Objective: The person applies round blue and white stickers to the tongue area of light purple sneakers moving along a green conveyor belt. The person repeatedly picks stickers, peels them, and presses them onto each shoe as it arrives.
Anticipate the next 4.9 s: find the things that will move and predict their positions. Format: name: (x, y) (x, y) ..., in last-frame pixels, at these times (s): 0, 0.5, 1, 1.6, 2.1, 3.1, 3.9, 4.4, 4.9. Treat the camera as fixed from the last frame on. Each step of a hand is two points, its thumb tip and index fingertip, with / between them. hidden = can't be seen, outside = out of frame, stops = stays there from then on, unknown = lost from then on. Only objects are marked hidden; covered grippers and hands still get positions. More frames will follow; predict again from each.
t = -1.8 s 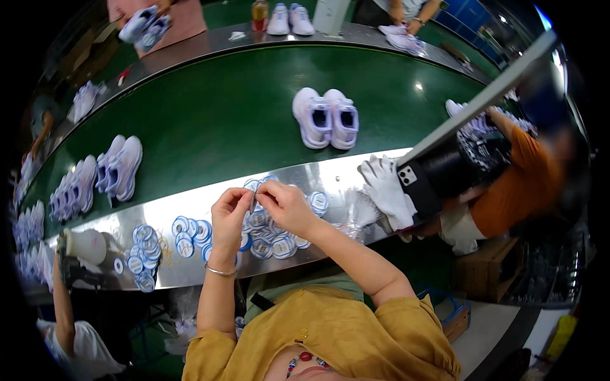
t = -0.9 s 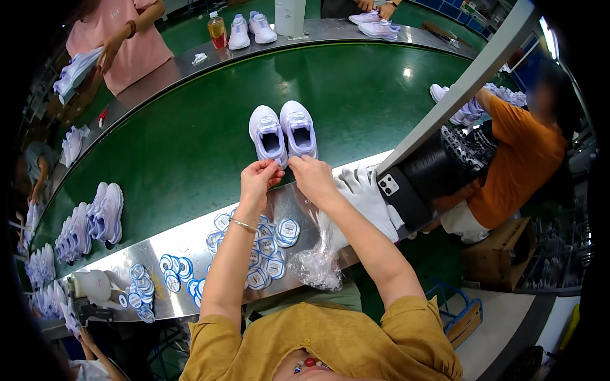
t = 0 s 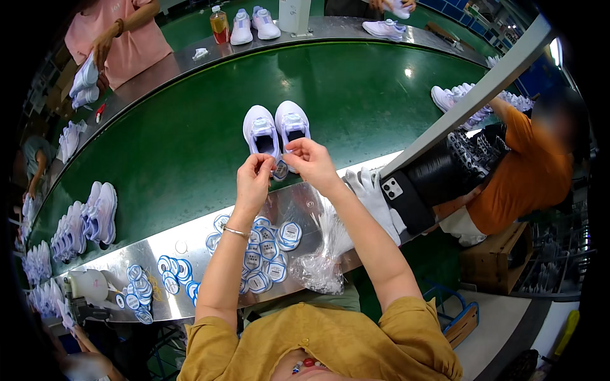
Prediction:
light purple sneaker: (261, 135) (257, 138) (252, 139) (247, 141) (243, 143) (233, 148) stops
round blue and white tag: (279, 170) (273, 169) hidden hidden hidden (246, 185) stops
round blue and white tag: hidden hidden hidden hidden hidden hidden (291, 226) (275, 241) (258, 249)
clear plastic tag fastener: hidden hidden hidden hidden hidden hidden (327, 235) (284, 238) (266, 247)
left hand: (271, 159)/(273, 161) (258, 165)/(259, 152) (258, 174)/(257, 151) (251, 173)/(248, 152) (245, 175)/(242, 153) (299, 232)/(300, 217) (291, 229)/(285, 218) (267, 244)/(264, 242) (254, 254)/(255, 250)
right hand: (285, 154)/(285, 151) (269, 154)/(269, 154) (260, 166)/(261, 166) (257, 166)/(257, 166) (253, 171)/(253, 171) (326, 199)/(331, 200) (319, 219)/(321, 220) (285, 235)/(291, 238) (265, 249)/(267, 246)

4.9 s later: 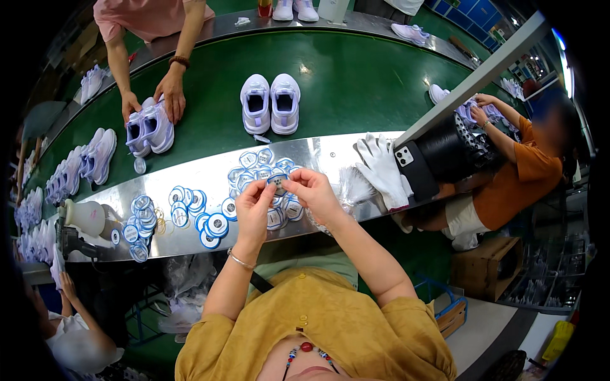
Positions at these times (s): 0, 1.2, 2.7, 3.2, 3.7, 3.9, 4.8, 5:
round blue and white tag: (277, 182) (277, 186) hidden hidden hidden hidden (219, 201) (219, 199)
round blue tag with black center: hidden hidden hidden (207, 191) (207, 195) (210, 196) (217, 202) (219, 199)
clear plastic tag fastener: (286, 181) (279, 183) (246, 200) (244, 202) (214, 197) (215, 195) (214, 204) (212, 207)
left hand: (273, 187)/(274, 184) (275, 195)/(270, 197) (216, 202)/(201, 183) (204, 191)/(201, 193) (202, 196)/(203, 194) (206, 196)/(206, 194) (210, 200)/(212, 201) (203, 204)/(203, 205)
right hand: (285, 182)/(286, 181) (282, 187)/(283, 186) (246, 200)/(248, 201) (246, 201)/(248, 202) (218, 197)/(224, 199) (218, 194)/(226, 196) (216, 214)/(215, 201) (222, 214)/(224, 210)

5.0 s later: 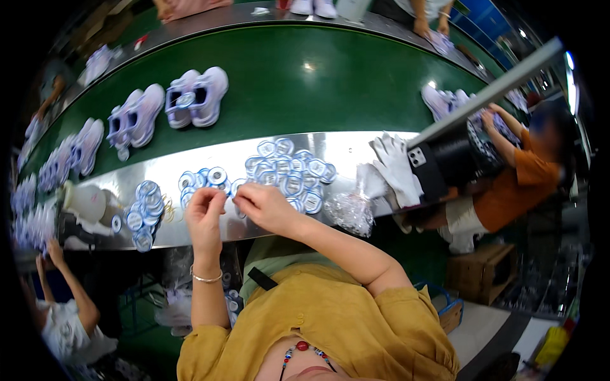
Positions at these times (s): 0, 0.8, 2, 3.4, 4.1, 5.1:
light purple sneaker: hidden (401, 66) (355, 87) (283, 93) (280, 93) (273, 94)
light purple sneaker: hidden (416, 76) (380, 91) (308, 71) stops
left hand: (220, 194)/(220, 195) (309, 181)/(313, 165) (349, 110)/(347, 105) (269, 125)/(270, 126) (267, 127)/(267, 127) (259, 129)/(259, 129)
right hand: (240, 204)/(241, 200) (354, 183)/(355, 184) (364, 108)/(364, 109) (307, 135)/(306, 137) (297, 132)/(297, 134) (286, 135)/(287, 137)

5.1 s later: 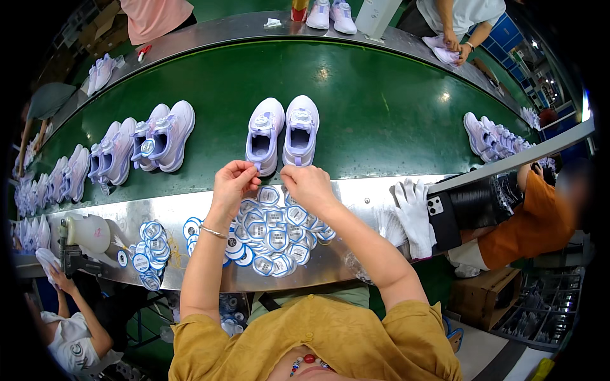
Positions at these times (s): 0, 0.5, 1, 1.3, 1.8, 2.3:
light purple sneaker: (264, 136) (262, 136) (257, 135) (255, 136) (252, 133) (250, 130)
round blue and white tag: hidden (272, 187) (255, 174) (252, 175) (247, 177) (238, 181)
round blue tag with black center: hidden (271, 184) (255, 174) (252, 175) (247, 177) (238, 181)
clear plastic tag fastener: hidden (254, 171) (244, 157) (240, 158) (234, 162) (224, 166)
left hand: (253, 167)/(254, 166) (240, 164)/(242, 163) (236, 160)/(240, 153) (239, 166)/(238, 149) (233, 170)/(230, 149) (223, 169)/(220, 150)
right hand: (286, 175)/(287, 176) (273, 177)/(267, 173) (252, 159)/(249, 157) (245, 160)/(243, 158) (239, 165)/(238, 164) (228, 171)/(232, 170)

